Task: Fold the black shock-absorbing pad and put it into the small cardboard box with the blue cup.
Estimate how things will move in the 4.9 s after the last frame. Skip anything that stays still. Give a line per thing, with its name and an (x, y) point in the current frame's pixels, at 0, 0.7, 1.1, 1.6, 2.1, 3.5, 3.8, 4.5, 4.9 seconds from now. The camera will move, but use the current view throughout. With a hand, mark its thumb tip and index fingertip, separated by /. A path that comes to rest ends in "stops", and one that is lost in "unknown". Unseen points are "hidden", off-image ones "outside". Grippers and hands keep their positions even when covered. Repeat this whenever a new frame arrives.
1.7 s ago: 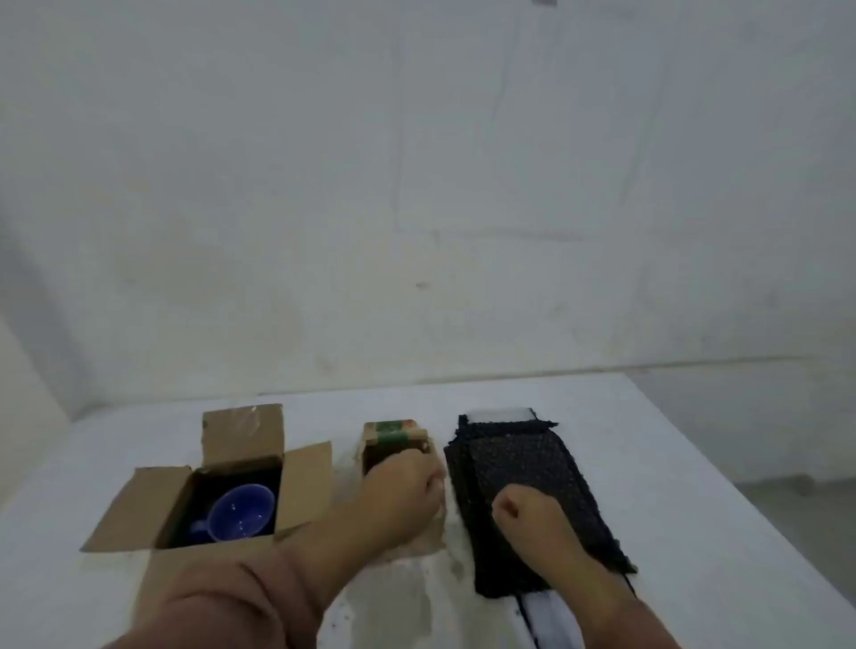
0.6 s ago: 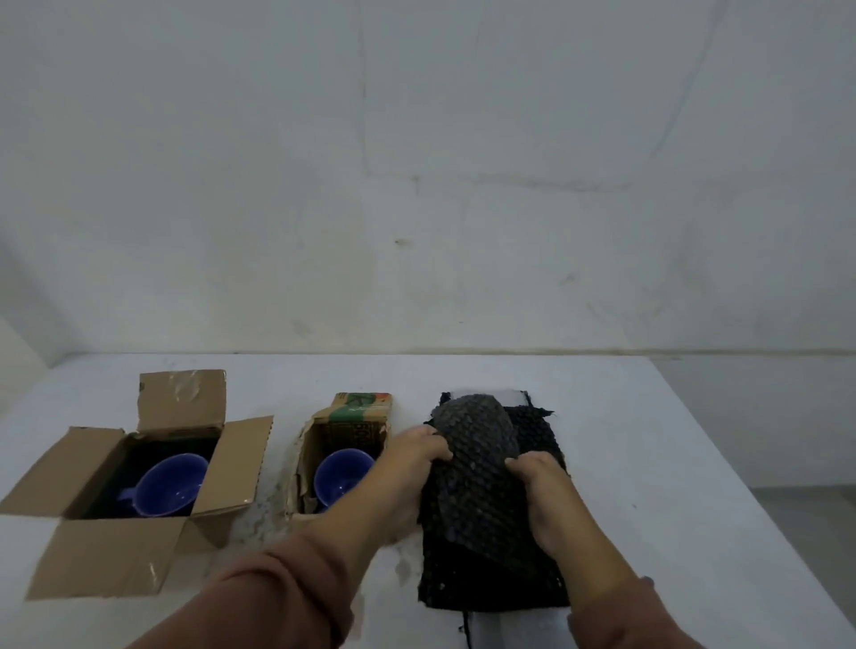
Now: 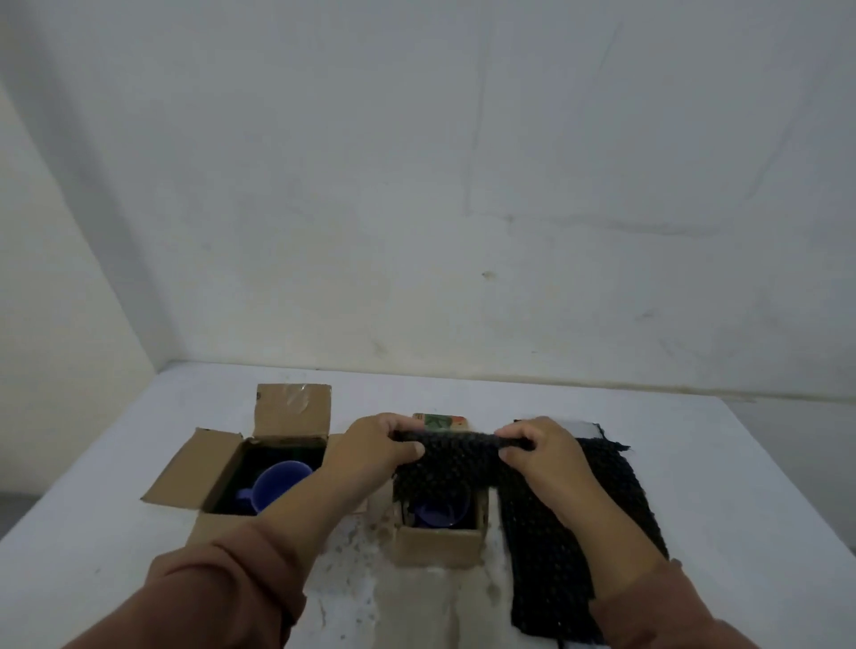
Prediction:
small black bubble pad: (455, 459) (433, 456) (432, 456) (447, 461) (448, 481) hidden hidden hidden hidden
large black bubble pad: (568, 535) (568, 535) (568, 535) (568, 535) (568, 535) (568, 535) (568, 535) (568, 535) (624, 502)
left hand: (422, 445)/(426, 431) (415, 427)/(430, 427) (408, 447)/(415, 420) (419, 447)/(435, 452) (449, 476)/(438, 472) (440, 524)/(435, 511) (445, 524)/(428, 525) (546, 540)/(557, 533) (548, 532)/(533, 524)
right hand: (498, 447)/(492, 431) (445, 445)/(441, 422) (466, 438)/(445, 412) (482, 448)/(458, 449) (443, 471)/(440, 446) (457, 501)/(447, 503) (455, 527)/(452, 534) (557, 591)/(566, 559) (578, 563)/(577, 561)

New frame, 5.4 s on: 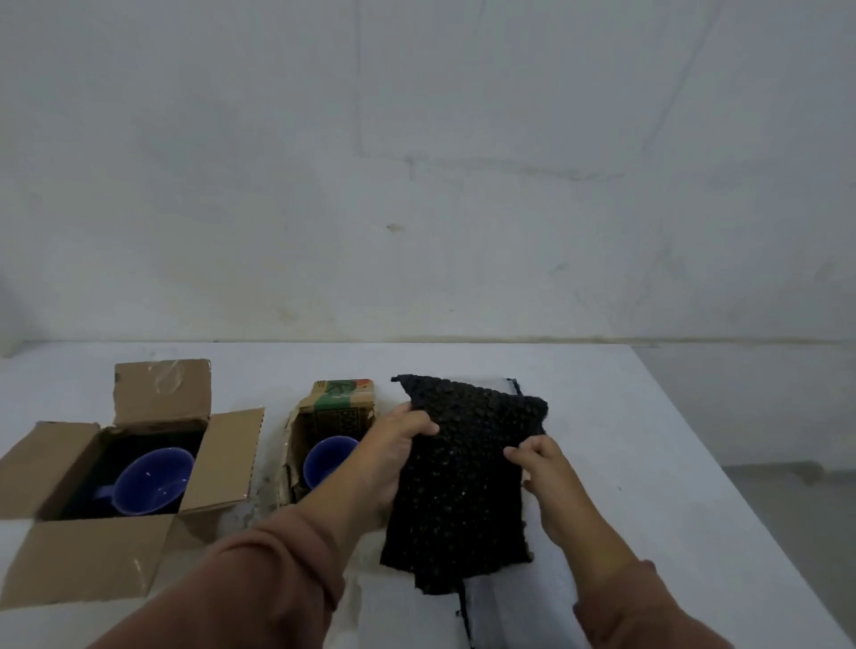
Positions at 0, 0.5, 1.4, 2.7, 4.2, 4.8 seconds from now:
large black bubble pad: (464, 479) (376, 438) (321, 402) (328, 406) (338, 435) (334, 424)
left hand: (437, 433)/(447, 422) (307, 384)/(307, 334) (291, 382)/(305, 376) (285, 380)/(296, 398) (312, 430)/(321, 401) (301, 463)/(311, 436)
right hand: (505, 450)/(520, 455) (442, 400)/(428, 364) (344, 412)/(344, 390) (388, 372)/(362, 382) (360, 445)/(351, 431) (363, 447)/(358, 435)

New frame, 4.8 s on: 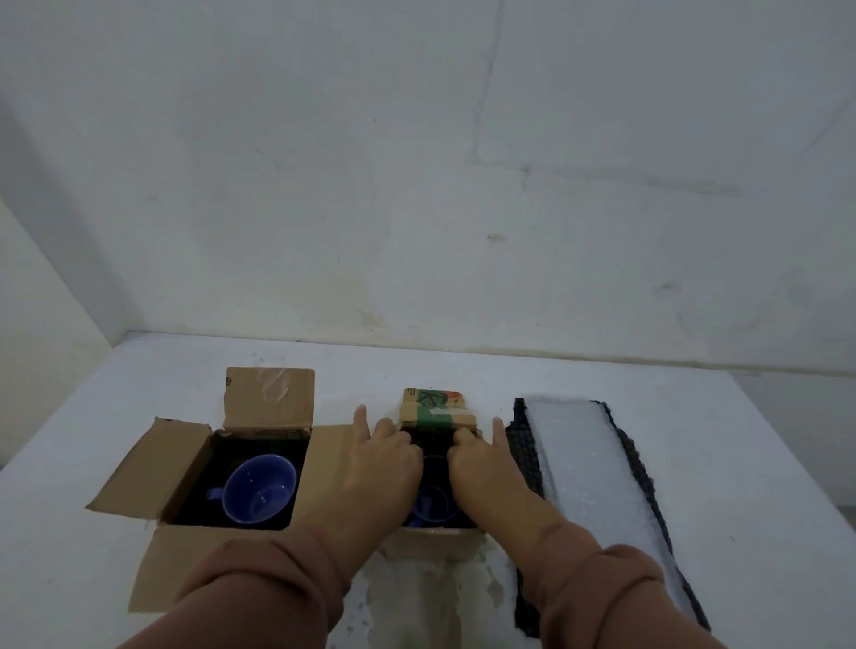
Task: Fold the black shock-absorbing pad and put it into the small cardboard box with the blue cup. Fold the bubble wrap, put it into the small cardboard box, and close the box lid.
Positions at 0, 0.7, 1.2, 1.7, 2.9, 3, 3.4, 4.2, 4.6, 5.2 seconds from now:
clear bubble wrap sheet: (588, 488) (588, 488) (588, 488) (599, 516) (448, 408) (441, 424) (431, 415) (447, 457) (442, 474) (433, 480)
left hand: (403, 483)/(410, 454) (415, 487)/(414, 443) (575, 555)/(593, 555) (594, 507)/(590, 532) (432, 342)/(426, 348) (417, 330)/(415, 344) (411, 412)/(426, 391) (424, 431)/(416, 404) (407, 450)/(412, 405) (412, 496)/(423, 435)
right hand: (462, 470)/(454, 455) (466, 464)/(454, 432) (583, 563)/(587, 551) (586, 527)/(610, 557) (467, 390)/(459, 361) (457, 393)/(446, 376) (452, 410)/(442, 385) (472, 441)/(467, 431) (466, 453)/(452, 439) (447, 487)/(442, 444)

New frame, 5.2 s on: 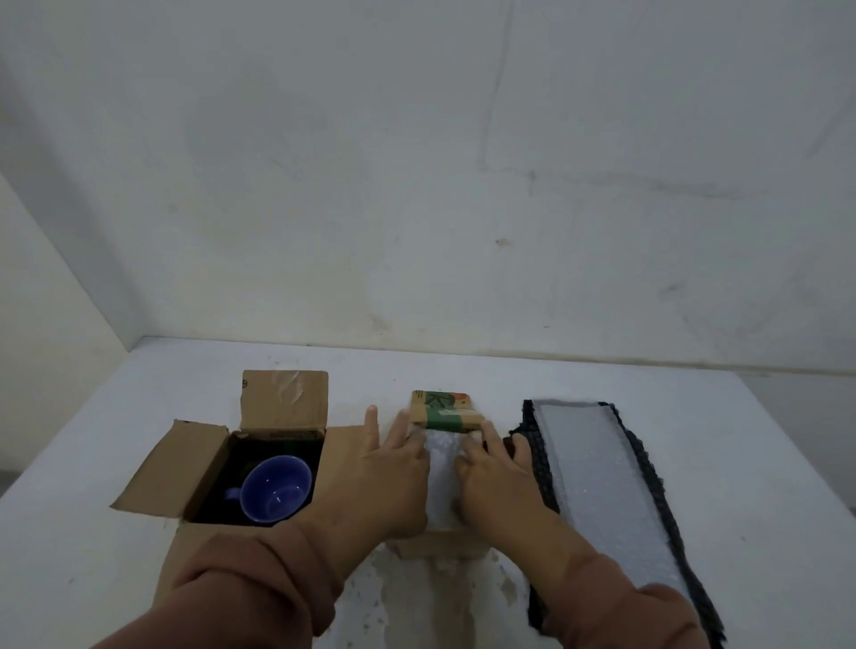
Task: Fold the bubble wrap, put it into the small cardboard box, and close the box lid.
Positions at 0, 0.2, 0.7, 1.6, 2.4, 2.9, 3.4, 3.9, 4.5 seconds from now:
clear bubble wrap sheet: (444, 479) (448, 479) (471, 479) hidden (438, 507) (438, 507) hidden hidden hidden
clear bubble wrap sheet: (605, 498) (605, 498) (623, 500) (541, 468) (422, 390) (421, 435) (427, 486) (447, 479) (448, 480)
left hand: (424, 495)/(434, 435) (424, 494)/(426, 441) (452, 490)/(457, 446) (458, 401)/(478, 397) (411, 325)/(417, 341) (402, 400)/(423, 393) (406, 446)/(433, 403) (433, 448)/(408, 415) (417, 467)/(433, 439)
right hand: (459, 486)/(452, 444) (475, 483)/(459, 439) (580, 525)/(592, 522) (523, 406)/(538, 393) (470, 380)/(463, 357) (480, 403)/(465, 386) (475, 435)/(477, 432) (479, 457)/(478, 448) (479, 457)/(469, 432)

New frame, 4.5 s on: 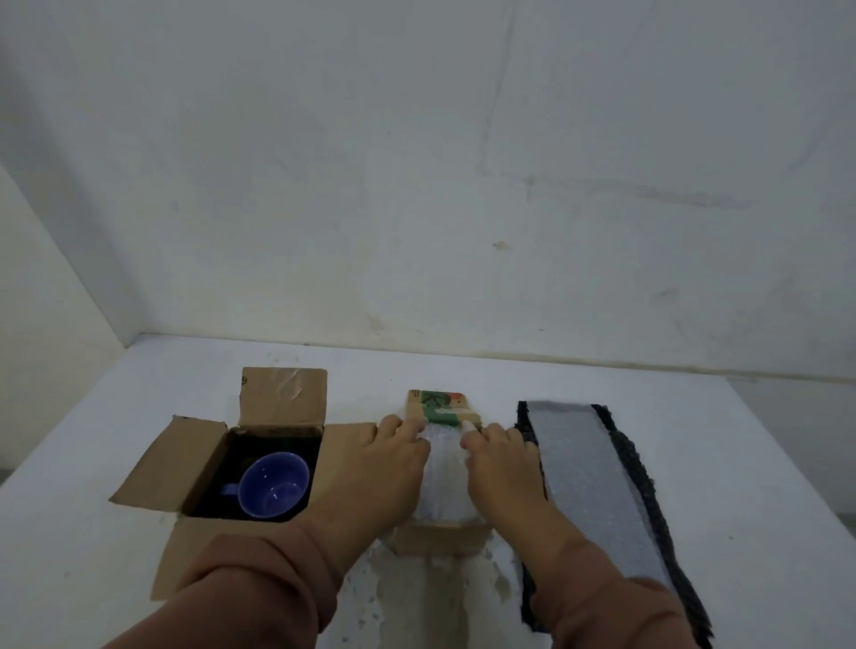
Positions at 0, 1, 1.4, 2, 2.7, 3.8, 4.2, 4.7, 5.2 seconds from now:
clear bubble wrap sheet: (445, 475) (472, 477) (448, 485) (448, 485) (448, 485) hidden hidden hidden hidden
clear bubble wrap sheet: (588, 495) (597, 499) (600, 503) (506, 461) (426, 399) (441, 481) (450, 467) (442, 475) (438, 474)
left hand: (414, 465)/(429, 437) (431, 480)/(442, 442) (531, 483)/(537, 469) (474, 414)/(484, 410) (414, 334)/(405, 338) (417, 445)/(426, 405) (428, 457)/(415, 410) (419, 483)/(431, 436) (415, 490)/(422, 439)
right hand: (475, 455)/(465, 431) (567, 518)/(574, 529) (597, 517)/(600, 530) (528, 419)/(532, 407) (457, 393)/(455, 373) (489, 434)/(478, 429) (476, 456)/(468, 445) (469, 470)/(447, 428) (449, 494)/(447, 437)

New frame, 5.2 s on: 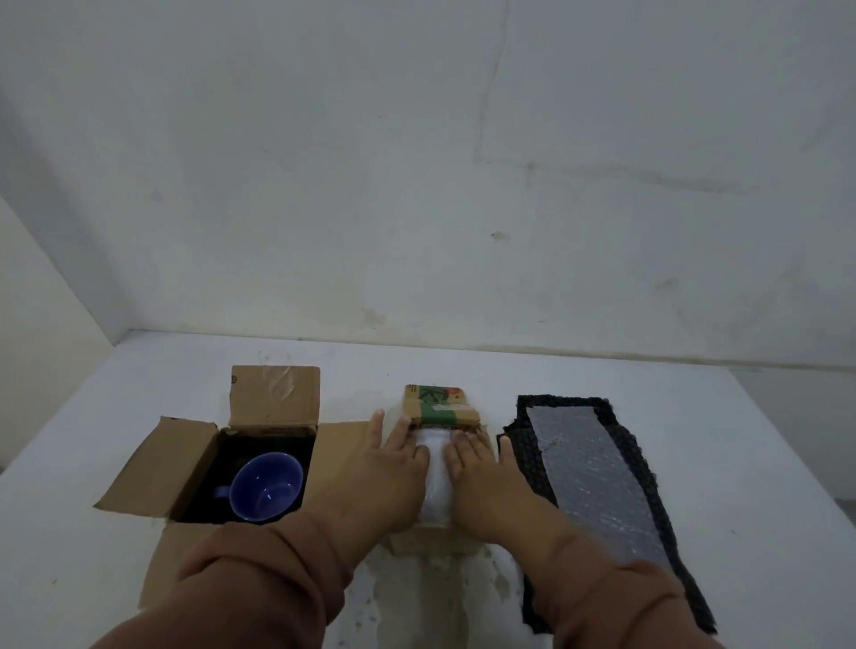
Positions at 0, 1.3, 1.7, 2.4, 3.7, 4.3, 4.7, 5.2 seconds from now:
clear bubble wrap sheet: (595, 495) (466, 480) (448, 458) (459, 441) (449, 476) (441, 479) (441, 478) (450, 474)
left hand: (413, 490)/(420, 438) (441, 401)/(451, 372) (418, 367)/(424, 335) (433, 410)/(447, 394) (412, 472)/(422, 414) (412, 487)/(428, 426) (412, 494)/(430, 427) (417, 476)/(432, 421)
right hand: (448, 494)/(446, 435) (508, 409)/(525, 380) (491, 384)/(473, 362) (486, 383)/(481, 369) (464, 473)/(459, 462) (474, 484)/(455, 428) (457, 502)/(448, 435) (484, 417)/(472, 410)

